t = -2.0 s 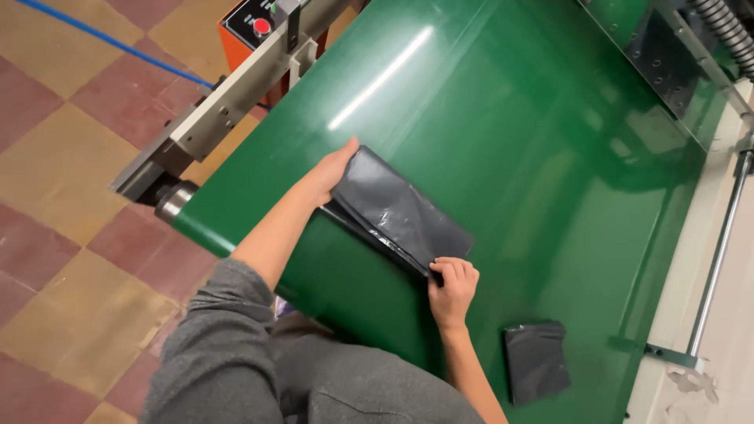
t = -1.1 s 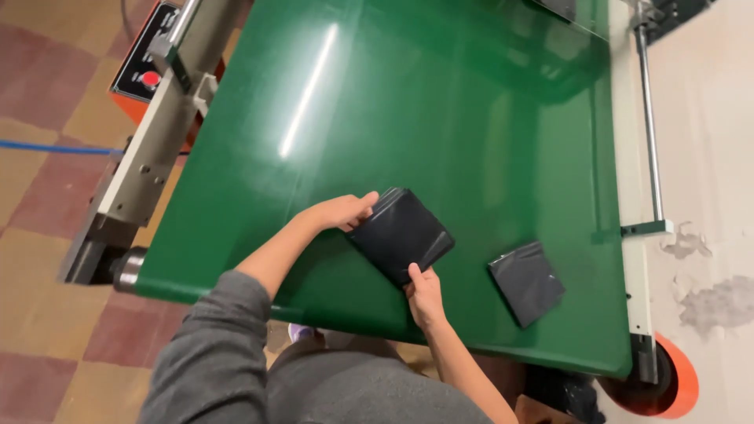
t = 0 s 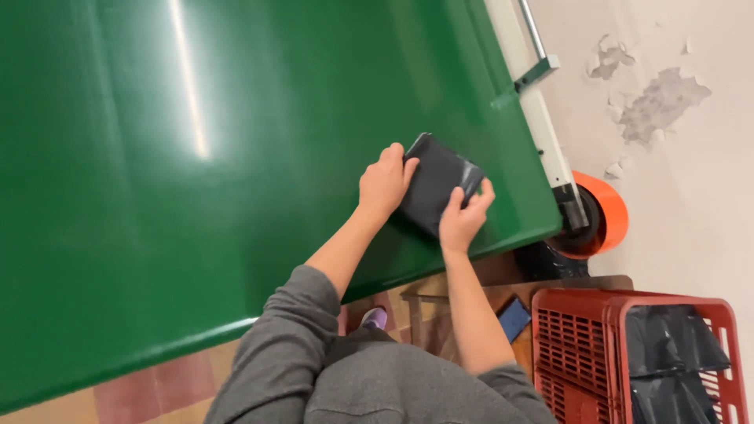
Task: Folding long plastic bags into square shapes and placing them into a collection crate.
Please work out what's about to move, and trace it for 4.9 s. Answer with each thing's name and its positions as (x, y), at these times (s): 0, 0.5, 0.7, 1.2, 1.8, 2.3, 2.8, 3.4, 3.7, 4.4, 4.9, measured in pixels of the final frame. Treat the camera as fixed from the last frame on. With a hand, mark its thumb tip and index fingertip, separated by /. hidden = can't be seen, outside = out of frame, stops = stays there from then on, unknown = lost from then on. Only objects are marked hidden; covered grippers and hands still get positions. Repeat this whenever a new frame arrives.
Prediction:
black plastic bag: (438, 185) (422, 195) (456, 228) (717, 352) (680, 345) hidden hidden hidden hidden hidden hidden
black plastic bag: hidden hidden hidden hidden hidden outside outside outside (228, 203) (249, 243) (281, 213)
left hand: (417, 159)/(400, 156) (411, 178)/(393, 162) (447, 196)/(445, 180) (626, 327)/(647, 317) (460, 297)/(456, 291) (405, 302)/(391, 320) (282, 322)/(259, 322) (256, 321)/(220, 274) (243, 343)/(241, 321) (137, 373)/(133, 361) (164, 165)/(155, 156)
right hand: (459, 188)/(483, 177) (440, 203)/(472, 173) (479, 209)/(520, 180) outside/(745, 379) (715, 367)/(723, 396) (625, 258)/(606, 271) (334, 250)/(333, 269) (316, 228)/(306, 230) (290, 273)/(289, 276) (327, 290)/(322, 281) (308, 150)/(319, 135)

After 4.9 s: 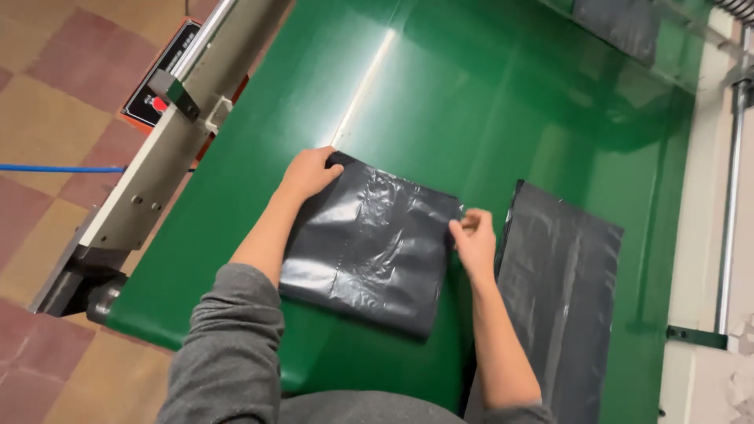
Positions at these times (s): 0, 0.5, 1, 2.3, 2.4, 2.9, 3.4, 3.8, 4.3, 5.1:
black plastic bag: (372, 244) (375, 245) (354, 279) (328, 292) (288, 258) stops
black plastic bag: (557, 300) (557, 300) (557, 300) (557, 300) (557, 300) (458, 301) (452, 259) (448, 259) (450, 273) (457, 279)
left hand: (340, 167)/(335, 154) (383, 246)/(382, 233) (265, 238)/(299, 247) (334, 338)/(315, 313) (368, 417)/(390, 404) outside (439, 186)/(440, 187) (435, 178)/(424, 171) (394, 198)/(418, 218) (408, 287)/(414, 285)
right hand: (452, 222)/(466, 214) (436, 219)/(447, 207) (375, 354)/(370, 347) outside/(375, 407) outside outside (538, 239)/(545, 236) (515, 223)/(527, 209) (530, 279)/(532, 275) (502, 334)/(505, 324)

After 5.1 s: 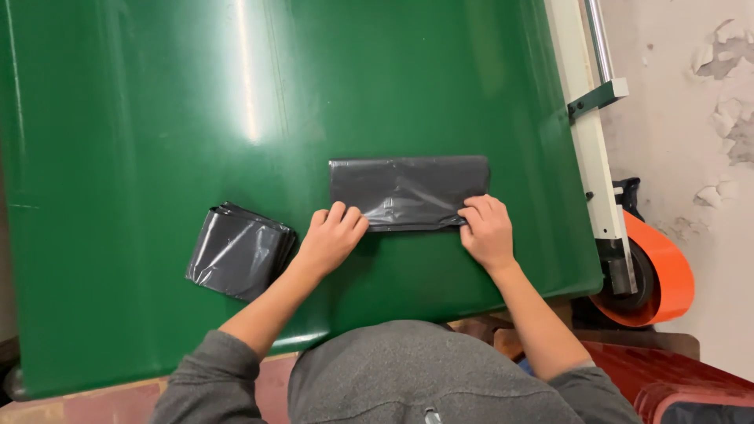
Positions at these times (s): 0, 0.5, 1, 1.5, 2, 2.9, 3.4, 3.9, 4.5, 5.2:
black plastic bag: (408, 193) (441, 211) (453, 225) (294, 235) (303, 242) outside outside outside hidden hidden
black plastic bag: hidden hidden hidden hidden hidden hidden hidden hidden (144, 61) (187, 285)
left hand: (353, 228)/(355, 223) (419, 190)/(409, 216) (422, 199)/(420, 197) (249, 239)/(234, 236) (275, 229)/(251, 221) outside (487, 404)/(502, 388) (427, 416)/(416, 411) (282, 388)/(262, 390) (212, 394)/(223, 367)
right hand: (468, 222)/(463, 212) (440, 259)/(438, 247) (462, 250)/(462, 245) (323, 250)/(330, 232) (310, 258)/(321, 243) outside outside outside (322, 328)/(324, 308) (320, 358)/(311, 347)

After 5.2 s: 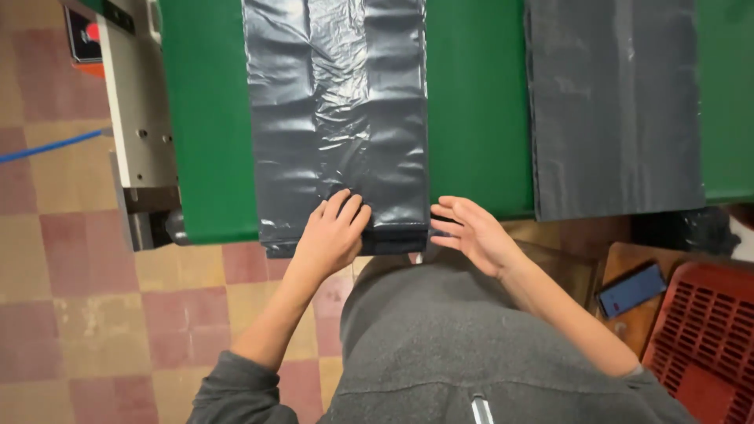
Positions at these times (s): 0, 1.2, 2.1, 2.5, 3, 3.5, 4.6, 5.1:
black plastic bag: (339, 112) (349, 98) (366, 63) (376, 63) (392, 51) (393, 78) (373, 57) (362, 65)
black plastic bag: (615, 100) (615, 100) (615, 100) (615, 100) (615, 100) (615, 100) (615, 100) (517, 46)
left hand: (355, 230)/(365, 205) (326, 238)/(331, 222) outside (339, 1)/outside (270, 16)/(324, 17) (351, 141)/(347, 138) (451, 98)/(445, 49) (538, 144)/(540, 136)
right hand: (458, 204)/(441, 199) (425, 221)/(445, 182) outside outside (459, 43)/(451, 34) (389, 131)/(379, 107) (493, 146)/(504, 116) (659, 148)/(654, 119)

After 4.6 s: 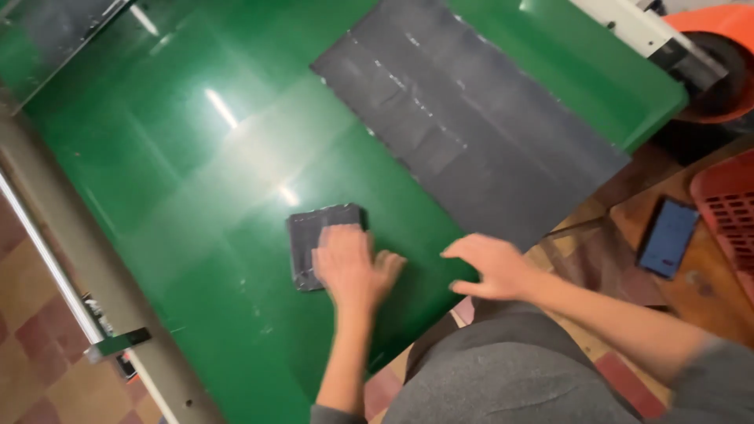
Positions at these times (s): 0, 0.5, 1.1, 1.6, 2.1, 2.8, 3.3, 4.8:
black plastic bag: (465, 127) (442, 119) (432, 125) (442, 127) (436, 119) (486, 139) (502, 138) (439, 281)
left hand: (396, 259)/(366, 234) (490, 249)/(487, 240) (341, 112)/(339, 119) (421, 111)/(406, 109) (356, 148)/(382, 134) (474, 150)/(469, 159) (471, 121)/(452, 120) (441, 287)/(448, 269)
right hand: (453, 280)/(444, 250) (595, 181)/(569, 165) (413, 29)/(411, 19) (416, 57)/(409, 45) (494, 90)/(487, 86) (495, 182)/(481, 175) (524, 149)/(518, 145) (481, 315)/(489, 267)

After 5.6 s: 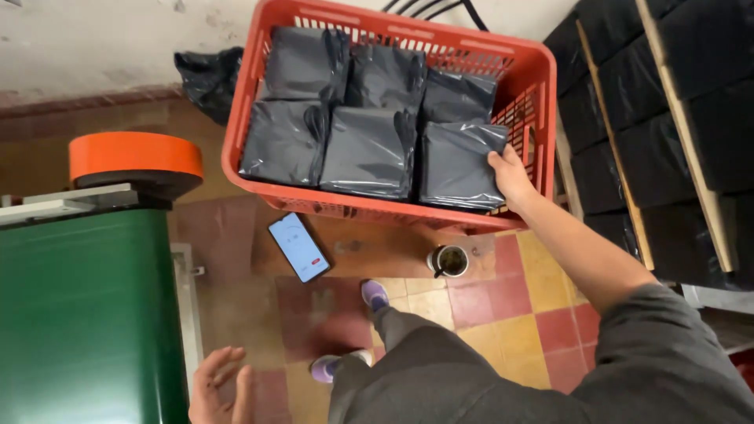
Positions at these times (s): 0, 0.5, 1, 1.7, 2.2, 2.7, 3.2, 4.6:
black plastic bag: (462, 165) (470, 179) hidden hidden hidden hidden hidden hidden
left hand: (246, 368)/(224, 352) (249, 409)/(237, 423) outside outside outside outside outside outside
right hand: (492, 153)/(487, 142) (496, 161)/(517, 151) outside outside outside outside outside outside

